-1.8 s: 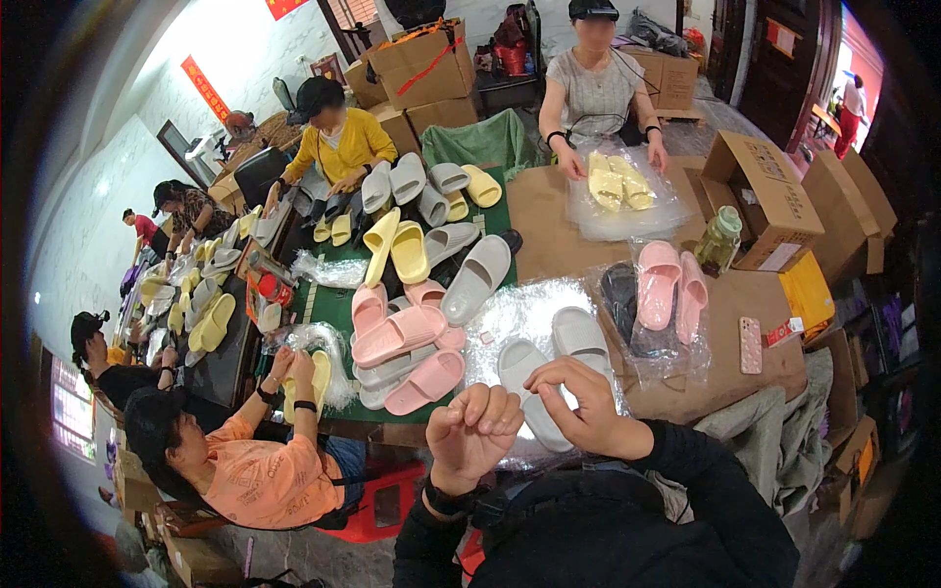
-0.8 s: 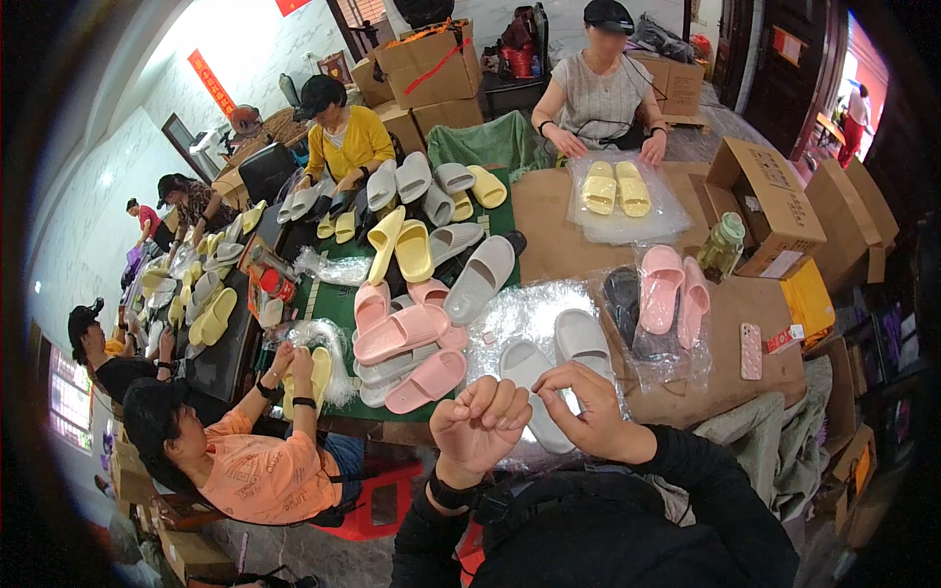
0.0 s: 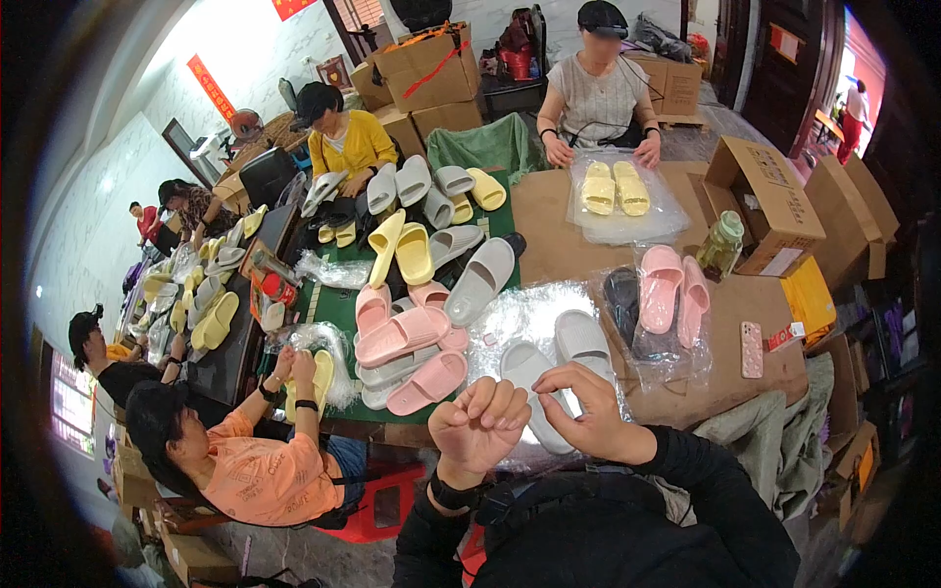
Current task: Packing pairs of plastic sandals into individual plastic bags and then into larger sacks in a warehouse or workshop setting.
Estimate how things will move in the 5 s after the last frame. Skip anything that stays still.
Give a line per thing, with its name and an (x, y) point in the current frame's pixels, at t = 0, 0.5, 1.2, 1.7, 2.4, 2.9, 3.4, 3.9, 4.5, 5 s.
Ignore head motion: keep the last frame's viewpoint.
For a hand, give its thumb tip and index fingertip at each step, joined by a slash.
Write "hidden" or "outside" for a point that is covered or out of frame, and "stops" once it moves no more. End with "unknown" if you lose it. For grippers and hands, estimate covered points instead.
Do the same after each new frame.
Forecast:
left hand: (460, 418)/(470, 417) (508, 405)/(509, 402) (516, 404)/(518, 392) (521, 401)/(525, 396) (495, 390)/(499, 405) (474, 405)/(482, 427) (518, 400)/(521, 369) (520, 400)/(520, 360) (521, 401)/(518, 358) (522, 399)/(512, 356)
right hand: (544, 399)/(547, 389) (534, 398)/(531, 383) (532, 392)/(531, 380) (545, 399)/(538, 377) (561, 363)/(564, 356) (575, 364)/(579, 367) (575, 378)/(562, 342) (558, 396)/(537, 360) stops

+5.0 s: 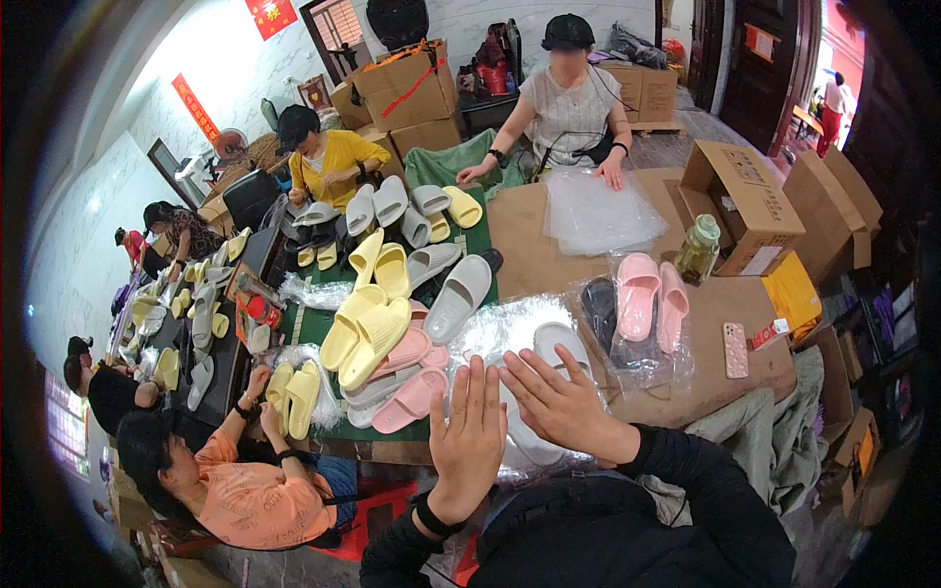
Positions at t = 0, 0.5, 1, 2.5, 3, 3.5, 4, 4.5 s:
left hand: (498, 412)/(484, 371) (493, 409)/(483, 368) (494, 411)/(478, 369) (474, 407)/(481, 393) (478, 409)/(483, 393) (480, 414)/(484, 397) (483, 423)/(485, 406) (487, 434)/(485, 418)
right hand: (527, 406)/(504, 367) (528, 405)/(500, 370) (526, 404)/(496, 374) (519, 432)/(484, 395) (517, 439)/(484, 395) (517, 440)/(485, 401) (517, 444)/(481, 410) (511, 457)/(479, 421)

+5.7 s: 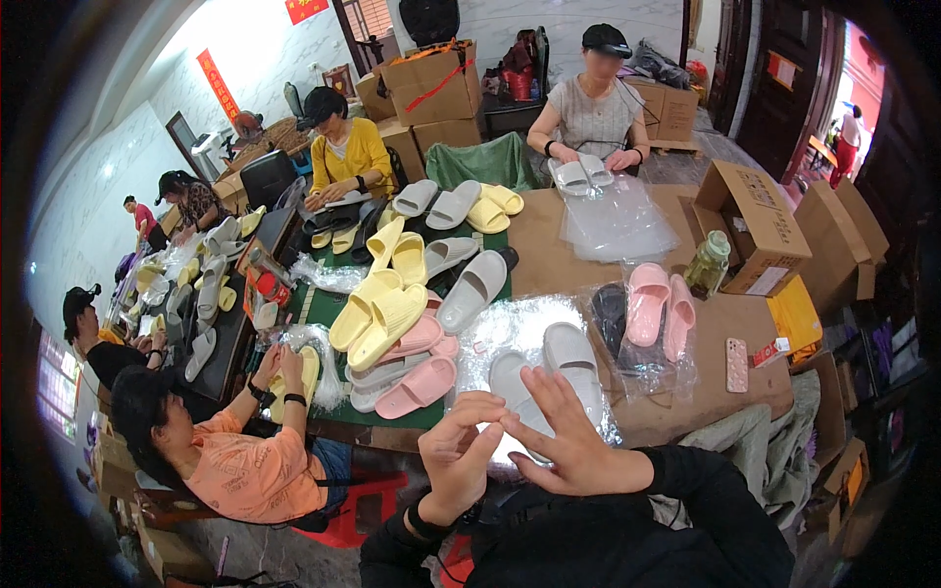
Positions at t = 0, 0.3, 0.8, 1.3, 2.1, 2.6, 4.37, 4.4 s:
left hand: (499, 427)/(502, 415) (519, 439)/(510, 419) (528, 442)/(529, 433) (529, 436)/(530, 422) (514, 427)/(529, 414) (512, 428)/(529, 410) (527, 447)/(531, 439) (526, 448)/(530, 441)
right hand: (521, 458)/(496, 417) (538, 464)/(520, 429) (539, 449)/(538, 439) (548, 438)/(540, 425) (548, 427)/(543, 413) (546, 420)/(538, 407) (548, 441)/(538, 431) (547, 442)/(537, 433)

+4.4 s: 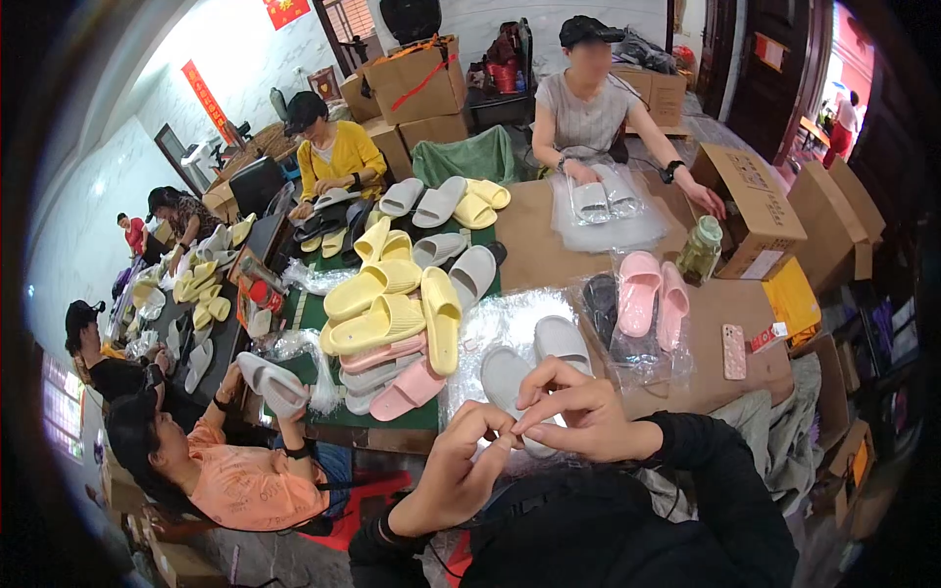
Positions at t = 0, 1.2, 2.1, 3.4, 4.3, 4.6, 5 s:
left hand: (509, 444)/(512, 437) (497, 445)/(492, 441) (514, 440)/(513, 421) (481, 420)/(485, 414) (478, 410)/(473, 406) (487, 415)/(490, 414) (492, 430)/(502, 427)
right hand: (529, 438)/(517, 429) (535, 446)/(533, 433) (537, 439)/(524, 427) (531, 451)/(507, 414) (523, 408)/(514, 396) (536, 406)/(518, 401) (545, 406)/(527, 410)

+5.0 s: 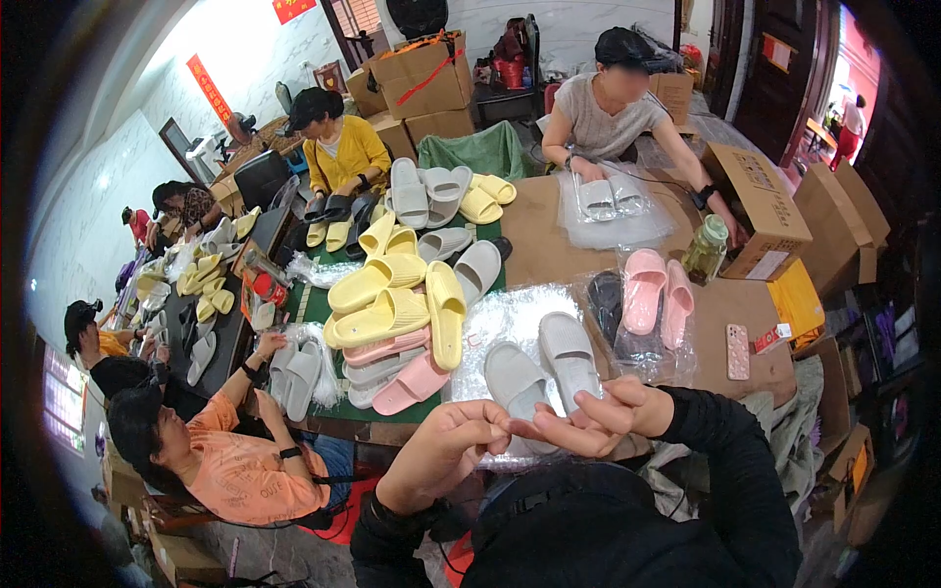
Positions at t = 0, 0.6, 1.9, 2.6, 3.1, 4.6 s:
left hand: (496, 431)/(506, 428) (521, 447)/(518, 423) (520, 444)/(525, 432) (520, 450)/(526, 437) (522, 451)/(524, 439) (530, 452)/(533, 435)
right hand: (550, 407)/(532, 412) (543, 447)/(530, 432) (543, 446)/(531, 436) (545, 447)/(536, 442) (537, 469)/(538, 450) (552, 456)/(539, 449)

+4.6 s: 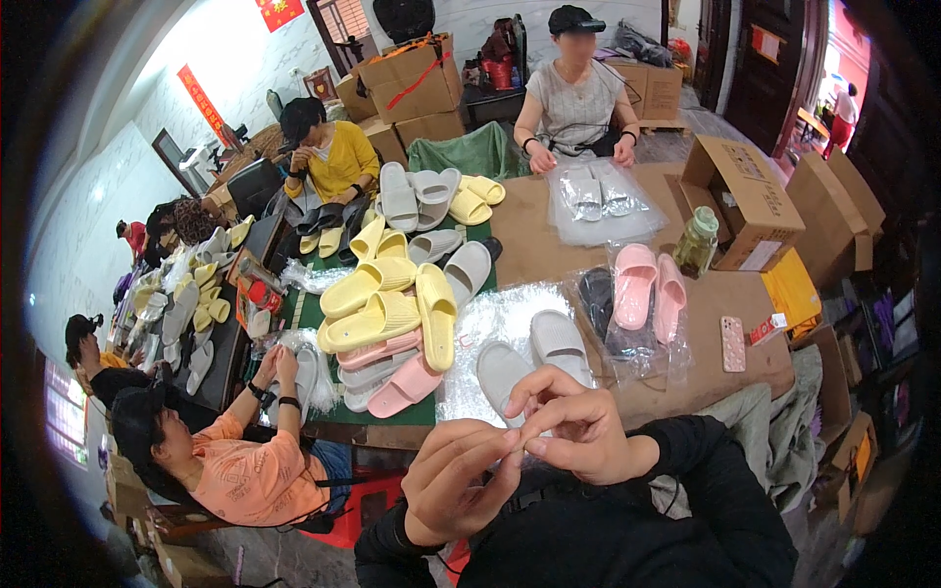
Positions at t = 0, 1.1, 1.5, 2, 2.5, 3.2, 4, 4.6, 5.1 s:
left hand: (511, 449)/(511, 431) (515, 449)/(522, 436) (518, 451)/(518, 434) (502, 450)/(504, 433) (489, 442)/(496, 429) (488, 435)/(494, 432) (491, 442)/(482, 437) stops
right hand: (532, 452)/(518, 445) (529, 451)/(525, 443) (528, 458)/(520, 445) (529, 446)/(523, 435) (522, 442)/(515, 422) (527, 443)/(524, 427) (530, 449)/(517, 434) (525, 439)/(518, 434) (532, 449)/(516, 451)

